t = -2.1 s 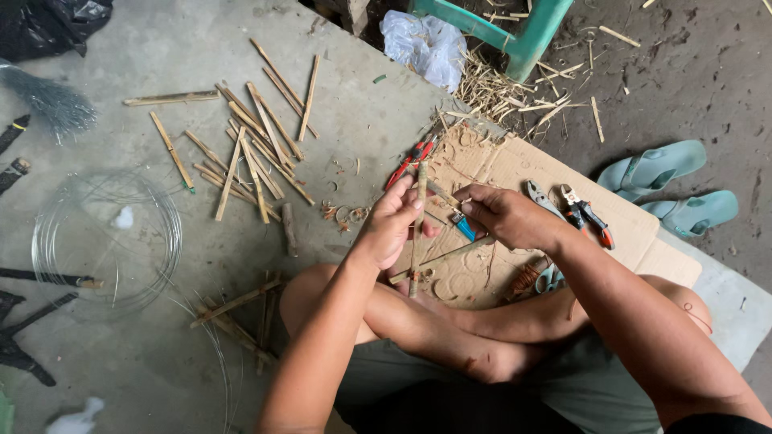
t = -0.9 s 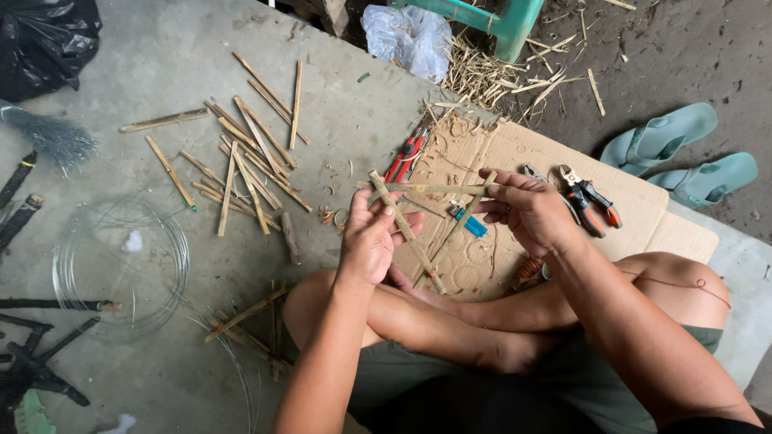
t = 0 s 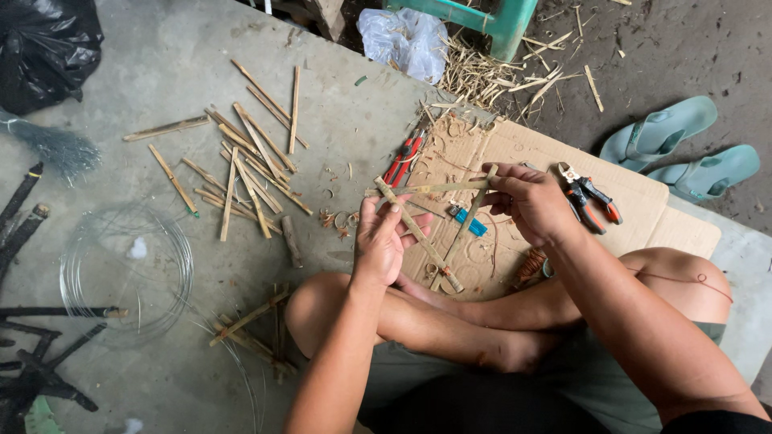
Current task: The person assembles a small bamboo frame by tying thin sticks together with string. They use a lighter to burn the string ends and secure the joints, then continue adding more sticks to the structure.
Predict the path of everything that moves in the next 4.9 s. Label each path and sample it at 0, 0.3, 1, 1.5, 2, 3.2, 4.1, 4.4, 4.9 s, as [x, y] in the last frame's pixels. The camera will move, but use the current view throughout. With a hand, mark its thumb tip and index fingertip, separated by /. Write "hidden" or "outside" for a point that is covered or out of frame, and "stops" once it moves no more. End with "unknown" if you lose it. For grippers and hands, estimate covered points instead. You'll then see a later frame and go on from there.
triangular bamboo stick frame: [439, 221] [436, 222] [419, 212] [425, 220] [431, 249] [450, 247] [444, 257] [442, 256] [447, 252]
left hand: [395, 206]/[392, 198] [394, 203]/[393, 193] [395, 178]/[392, 171] [418, 184]/[428, 178] [454, 217]/[459, 207] [442, 204]/[448, 201] [451, 207]/[451, 211] [454, 209]/[450, 210] [444, 200]/[445, 202]
right hand: [496, 179]/[484, 171] [500, 187]/[486, 178] [492, 215]/[482, 201] [480, 237]/[468, 236] [473, 213]/[463, 198] [460, 225]/[455, 224] [471, 195]/[462, 196] [463, 199]/[461, 198] [457, 201]/[448, 185]

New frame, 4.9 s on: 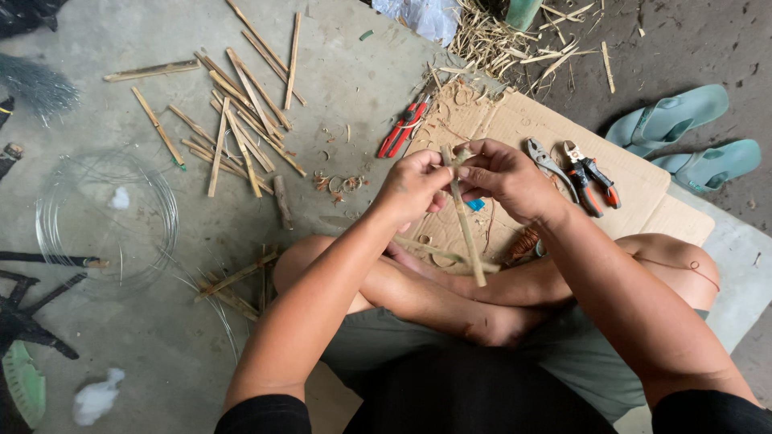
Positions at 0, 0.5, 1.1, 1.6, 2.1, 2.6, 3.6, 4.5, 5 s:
triangular bamboo stick frame: [449, 224] [437, 215] [432, 211] [441, 239] [444, 228] [441, 231] [437, 221] [428, 245] [424, 243]
left hand: [450, 170]/[450, 172] [430, 156]/[430, 162] [428, 156]/[424, 162] [461, 190]/[455, 192] [462, 187]/[459, 188] [459, 185]/[458, 187] [431, 164]/[425, 166] [458, 202]/[442, 132] [462, 209]/[452, 204]
right hand: [465, 171]/[456, 154] [469, 224]/[460, 228] [471, 231]/[463, 233] [475, 186]/[463, 183] [474, 169]/[470, 176] [476, 172]/[471, 178] [470, 224]/[466, 231] [458, 190]/[461, 205] [463, 190]/[464, 199]

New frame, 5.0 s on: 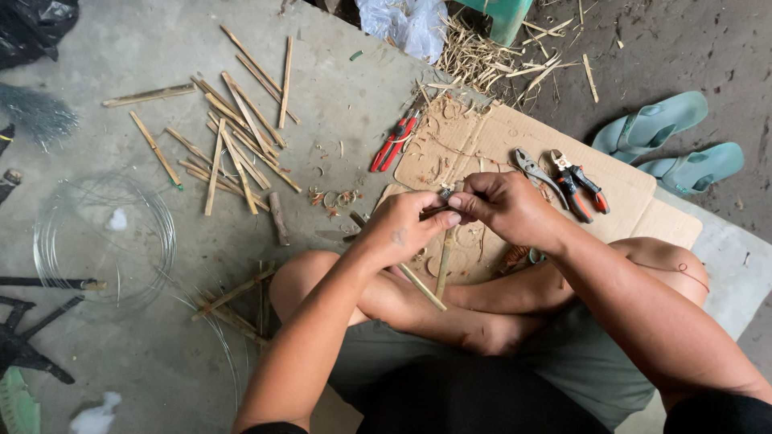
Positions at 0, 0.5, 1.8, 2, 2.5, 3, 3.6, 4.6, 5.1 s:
triangular bamboo stick frame: [419, 254] [366, 211] [398, 251] [397, 258] [393, 265] [399, 269] [400, 265] [397, 265] [394, 262]
short piece of reddish-brown string: hidden hidden [463, 230] [450, 226] [447, 231] [455, 244] [441, 233] [448, 236] [454, 218]
left hand: [454, 220]/[445, 215] [385, 173]/[379, 171] [440, 215]/[434, 212] [442, 225]/[439, 220] [443, 234]/[437, 230] [448, 241]/[439, 232] [449, 242]/[438, 235] [449, 249]/[427, 245] [454, 256]/[431, 253]
right hand: [455, 201]/[456, 210] [516, 157]/[514, 160] [477, 223]/[470, 218] [463, 220]/[453, 213] [449, 230]/[438, 220] [454, 235]/[447, 231] [452, 232]/[446, 229] [458, 238]/[447, 216] [461, 195]/[460, 196]

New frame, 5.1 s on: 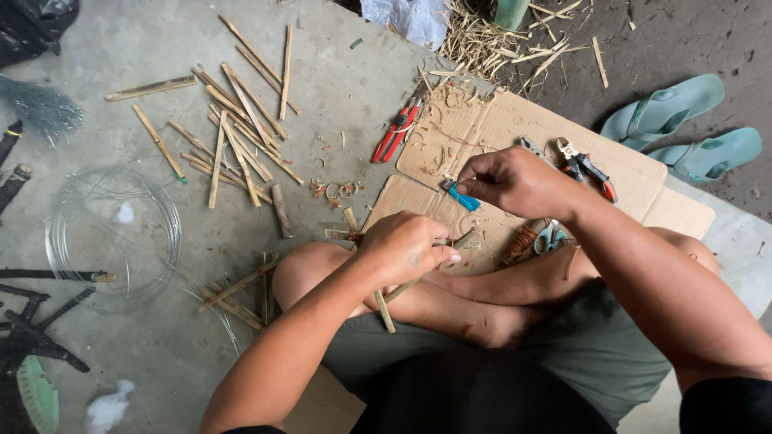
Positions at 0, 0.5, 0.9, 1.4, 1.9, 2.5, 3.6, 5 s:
triangular bamboo stick frame: [396, 262] [386, 260] [386, 255] [390, 255] [386, 251] [384, 252] [383, 253] [387, 260]
short piece of reddish-brown string: [457, 218] [435, 238] [440, 236] [436, 216] [428, 216] [427, 217] [436, 213] [427, 212]
left hand: [456, 257]/[433, 252] [434, 228]/[410, 231] [434, 228]/[409, 235] [433, 228]/[416, 228] [429, 228]/[412, 216] [426, 228]/[410, 224] [421, 227]/[408, 227] [430, 240]/[412, 233]
right hand: [465, 194]/[464, 195] [448, 237]/[445, 243] [466, 257]/[458, 248] [453, 212]/[444, 182] [439, 209]/[432, 186] [437, 213]/[428, 189] [451, 215]/[447, 209] [439, 187]/[439, 199]

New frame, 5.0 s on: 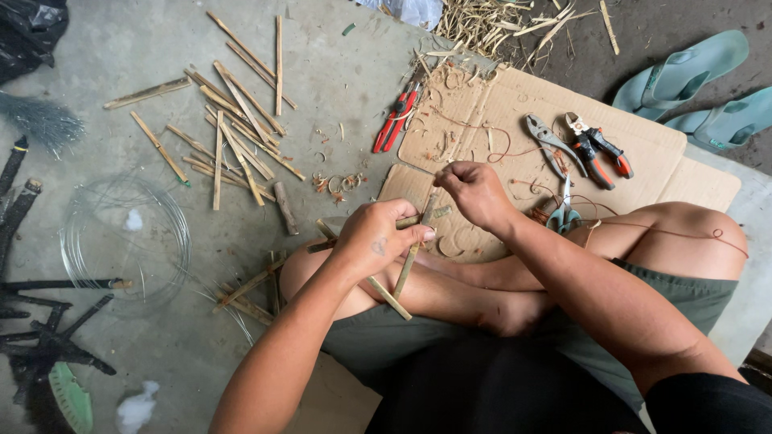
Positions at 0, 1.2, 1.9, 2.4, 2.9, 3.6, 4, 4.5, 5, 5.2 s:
triangular bamboo stick frame: [388, 258] [387, 258] [398, 261] [388, 261] [395, 265] [383, 264] [374, 349] [418, 272] [414, 247] [416, 242]
short piece of reddish-brown string: [428, 204] [427, 218] [439, 224] [435, 236] [436, 232] [424, 232] [426, 225] [429, 216] [432, 208] [430, 204]
left hand: [430, 236]/[413, 228] [439, 245]/[420, 233] [452, 252]/[439, 243] [439, 239]/[421, 232] [452, 263]/[432, 255] [423, 237]/[413, 223] [414, 321]/[408, 315] [449, 244]/[442, 237] [430, 205]/[428, 205] [429, 202]/[427, 202]
right hand: [440, 176]/[441, 188] [437, 201]/[434, 207] [443, 218]/[433, 212] [457, 263]/[449, 256] [436, 221]/[431, 218] [440, 245]/[436, 243] [424, 328]/[414, 316] [442, 230]/[434, 224] [430, 241]/[418, 240] [437, 226]/[423, 221]

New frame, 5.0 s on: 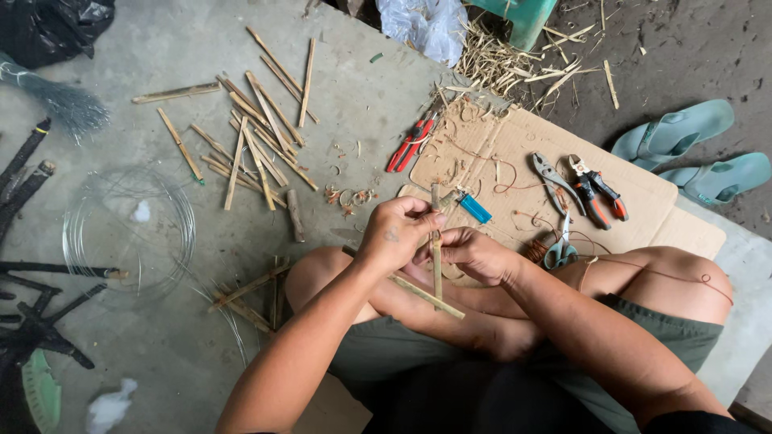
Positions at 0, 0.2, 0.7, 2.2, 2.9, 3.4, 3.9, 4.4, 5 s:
triangular bamboo stick frame: [420, 257] [422, 253] [421, 252] [430, 260] [430, 236] [425, 232] [427, 236] [429, 235] [422, 248]
short piece of reddish-brown string: [440, 221] [438, 217] [435, 218] [437, 216] hidden hidden [440, 196] [439, 200] [447, 204]
left hand: [441, 217]/[438, 217] [439, 214]/[437, 214] [434, 210]/[430, 211] [438, 220]/[432, 218] [426, 197]/[426, 199] [440, 188]/[435, 195] [443, 190]/[433, 197] [435, 189]/[427, 192] [438, 202]/[431, 203]
right hand: [435, 253]/[423, 252] [443, 239]/[429, 234] [420, 255]/[436, 237] [446, 220]/[446, 215] [436, 237]/[437, 220] [433, 220]/[448, 200] [433, 232]/[445, 212] [429, 225]/[440, 218] [462, 209]/[463, 201]

